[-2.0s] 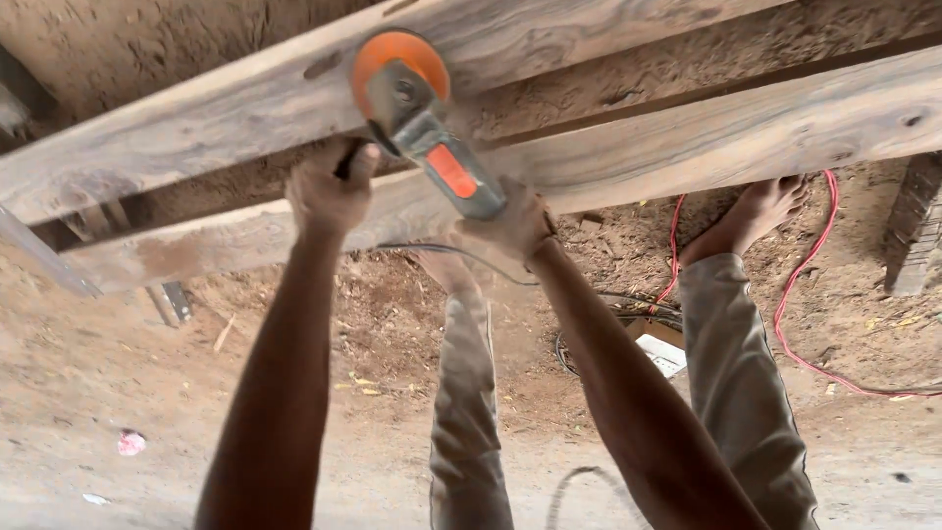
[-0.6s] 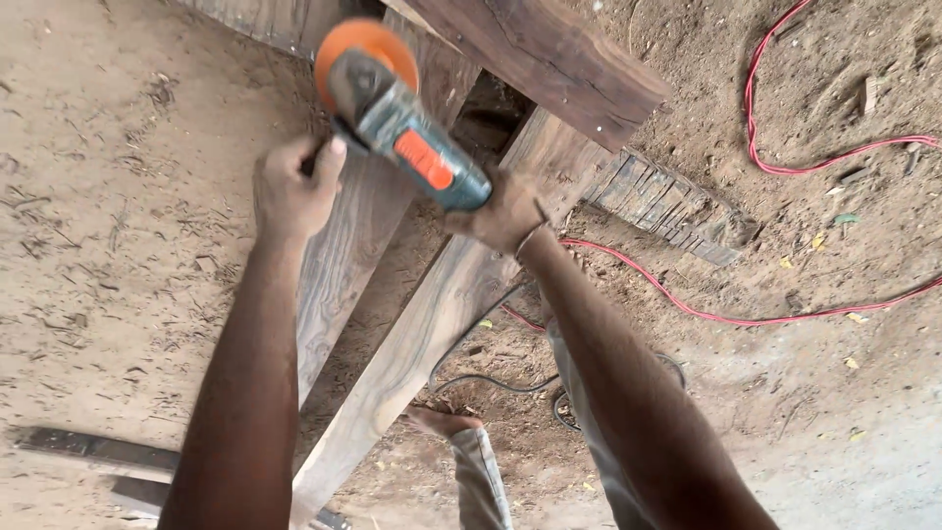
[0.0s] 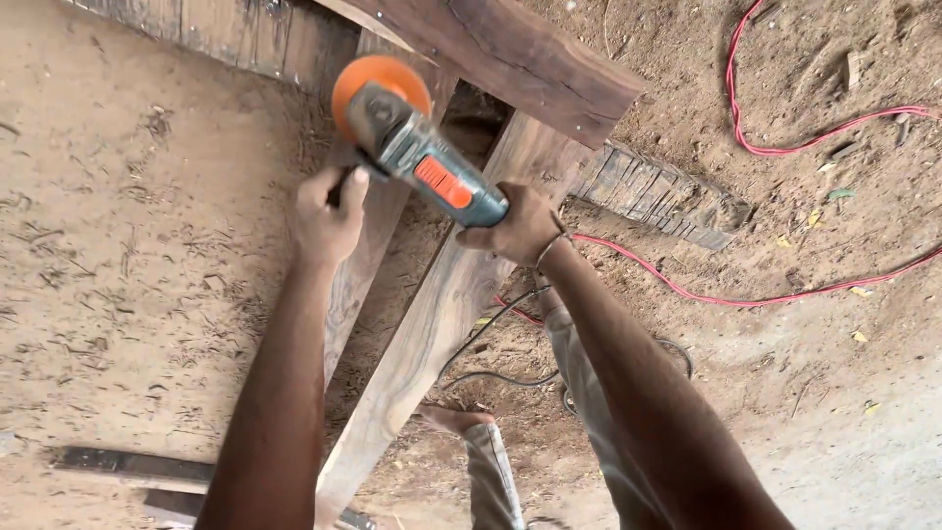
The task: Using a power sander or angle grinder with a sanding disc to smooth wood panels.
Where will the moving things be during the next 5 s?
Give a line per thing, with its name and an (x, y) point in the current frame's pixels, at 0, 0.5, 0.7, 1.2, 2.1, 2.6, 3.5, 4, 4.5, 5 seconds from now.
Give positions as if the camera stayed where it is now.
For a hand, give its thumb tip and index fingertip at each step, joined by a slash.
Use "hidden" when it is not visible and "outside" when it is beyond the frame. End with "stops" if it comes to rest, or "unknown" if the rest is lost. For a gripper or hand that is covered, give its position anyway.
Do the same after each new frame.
angle grinder with orange sanding disc: (419, 155) (445, 149) (433, 155) (410, 162) (407, 208) (378, 271) (390, 295) (378, 341) (356, 384) (337, 408)
left hand: (362, 165)/(357, 175) (379, 160)/(364, 174) (378, 162)/(360, 177) (354, 161)/(346, 174) (352, 221)/(348, 227) (333, 291)/(331, 293) (344, 318)/(343, 322) (332, 369)/(333, 371) (311, 416)/(313, 414) (293, 440)/(296, 440)
right hand: (463, 240)/(486, 208) (470, 248)/(492, 212) (465, 245)/(490, 210) (451, 242)/(472, 203) (440, 294)/(460, 250) (427, 334)/(444, 296) (434, 363)/(447, 327) (426, 399)/(438, 366) (406, 437)/(416, 395) (385, 458)/(400, 421)

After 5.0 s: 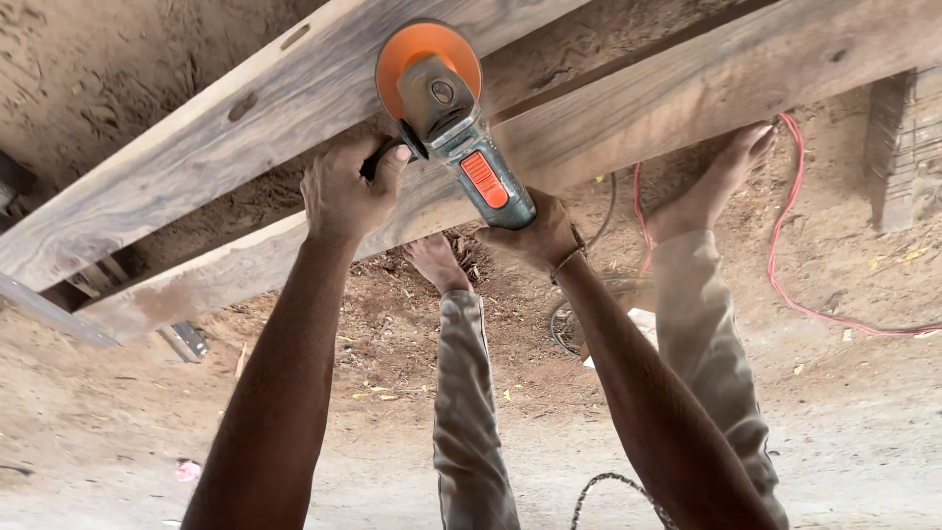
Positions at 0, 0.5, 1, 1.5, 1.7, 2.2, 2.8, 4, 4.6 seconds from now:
angle grinder with orange sanding disc: (464, 144) (394, 169) (294, 206) (334, 152) (496, 68) outside outside (314, 153) outside
left hand: (410, 146)/(395, 153) (334, 175)/(326, 181) (238, 217)/(243, 227) (272, 168)/(286, 171) (424, 68)/(417, 82) outside outside (281, 178)/(287, 192) outside
right hand: (480, 236)/(500, 208) (424, 255)/(443, 220) (323, 284)/(349, 251) (380, 246)/(412, 209) (521, 183)/(553, 155) outside (729, 20)/(734, 8) (377, 236)/(397, 204) (867, 114)/(895, 68)

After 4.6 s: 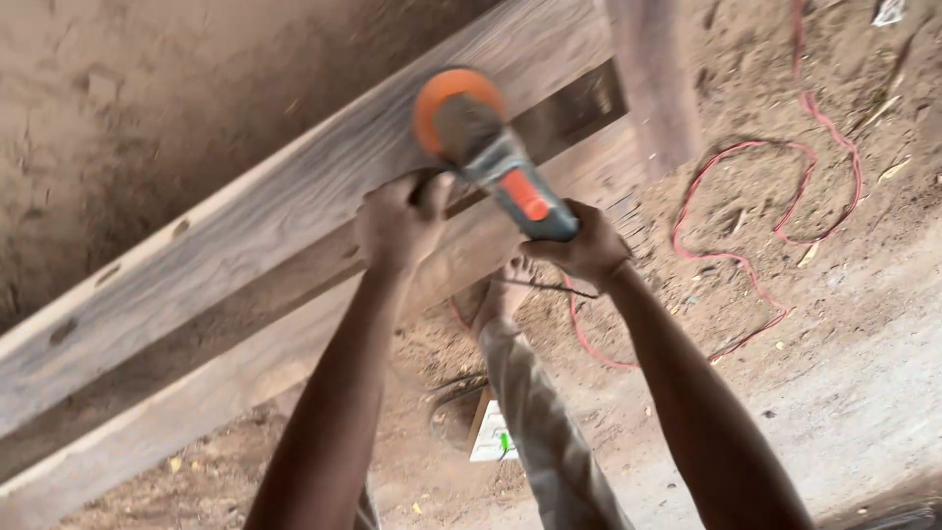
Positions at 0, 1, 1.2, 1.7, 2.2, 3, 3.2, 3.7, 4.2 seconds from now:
angle grinder with orange sanding disc: (500, 162) outside outside outside outside outside outside outside outside
left hand: (438, 174)/(430, 180) outside outside outside unknown
right hand: (523, 255)/(538, 224) outside outside outside outside outside outside/(649, 15) (674, 36)/(646, 71) outside

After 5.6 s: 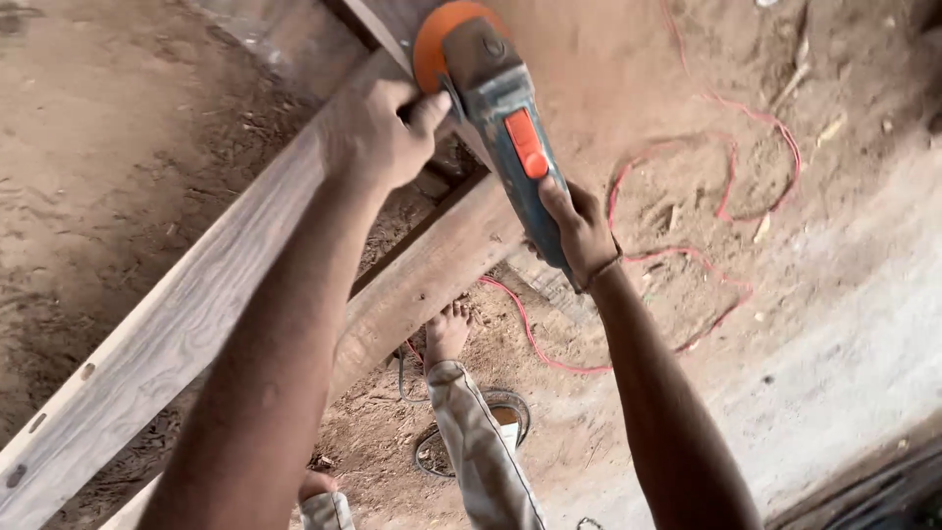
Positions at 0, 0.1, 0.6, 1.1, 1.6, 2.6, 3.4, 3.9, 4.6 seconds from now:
angle grinder with orange sanding disc: (506, 125) (525, 143) (558, 237) (420, 135) (512, 258) (537, 249) (529, 247) (443, 316) (482, 245)
left hand: (443, 96)/(419, 119) (467, 121)/(442, 145) (514, 214)/(488, 224) (375, 131)/(342, 158) (472, 233)/(444, 246) (505, 227)/(484, 221) (496, 238)/(469, 233) (408, 315)/(388, 312) (450, 238)/(426, 235)
right hand: (548, 180)/(530, 184) (565, 201)/(545, 207) (582, 290)/(565, 288) (479, 210)/(493, 194) (532, 311)/(519, 301) (540, 312)/(537, 296) (530, 315)/(527, 295) (461, 372)/(462, 351) (502, 304)/(495, 289)

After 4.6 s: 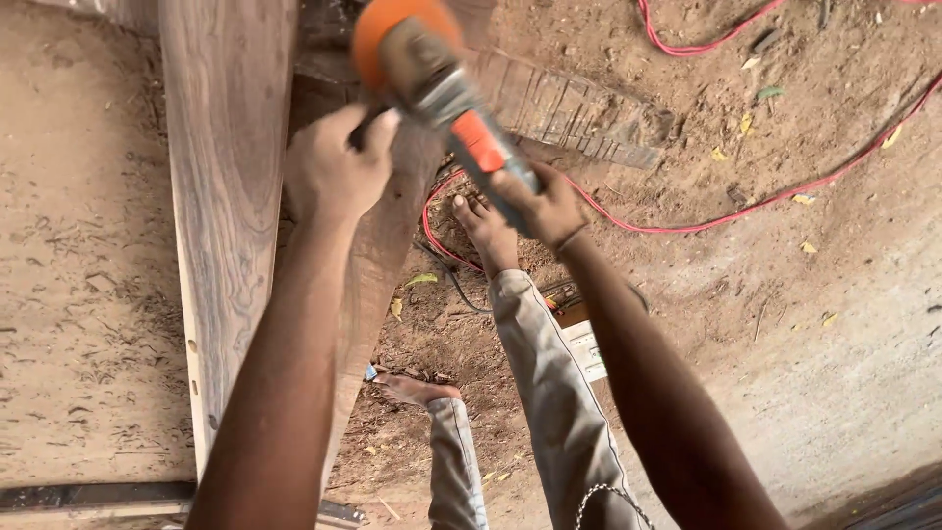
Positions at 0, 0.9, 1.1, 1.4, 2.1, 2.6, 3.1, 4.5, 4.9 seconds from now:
angle grinder with orange sanding disc: (453, 115) (432, 382) (419, 418) (355, 458) (278, 513) outside outside outside outside
left hand: (398, 117)/(380, 127) (391, 415)/(384, 415) (376, 462)/(372, 460) (324, 501)/(327, 490) outside outside outside outside outside
right hand: (504, 177)/(506, 166) (483, 410)/(489, 373) (469, 437)/(480, 400) (387, 468)/(396, 432) (327, 504)/(358, 482) outside/(341, 521) outside outside outside

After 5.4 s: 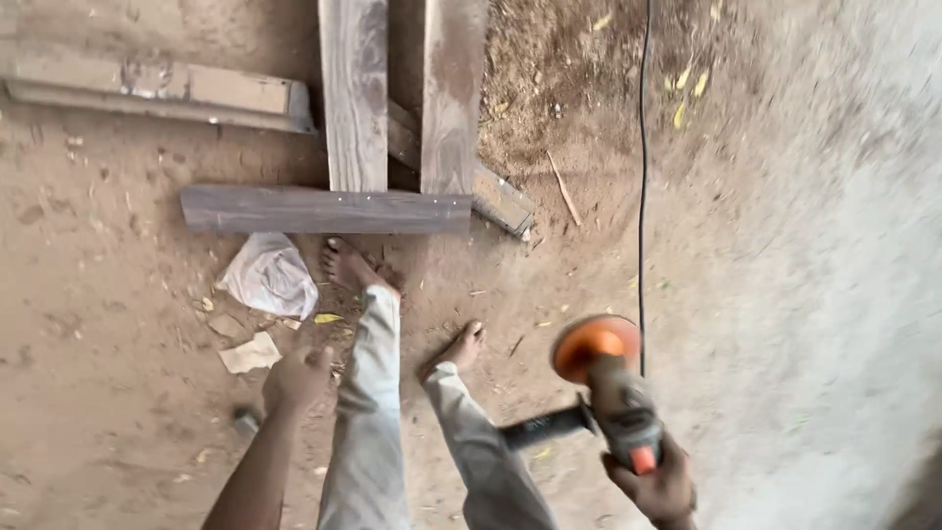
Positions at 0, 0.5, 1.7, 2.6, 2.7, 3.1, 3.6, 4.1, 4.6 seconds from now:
angle grinder with orange sanding disc: (624, 415) (595, 232) outside outside outside outside outside outside outside
wooden plank frame: (397, 88) outside outside outside stops
black power cord: (643, 191) (643, 191) (643, 191) (643, 191) (643, 191) outside outside stops
left hand: (321, 344)/(311, 354) outside outside outside outside outside outside outside outside
right hand: (602, 458)/(625, 421) (561, 236)/(571, 231) outside outside outside outside outside outside outside

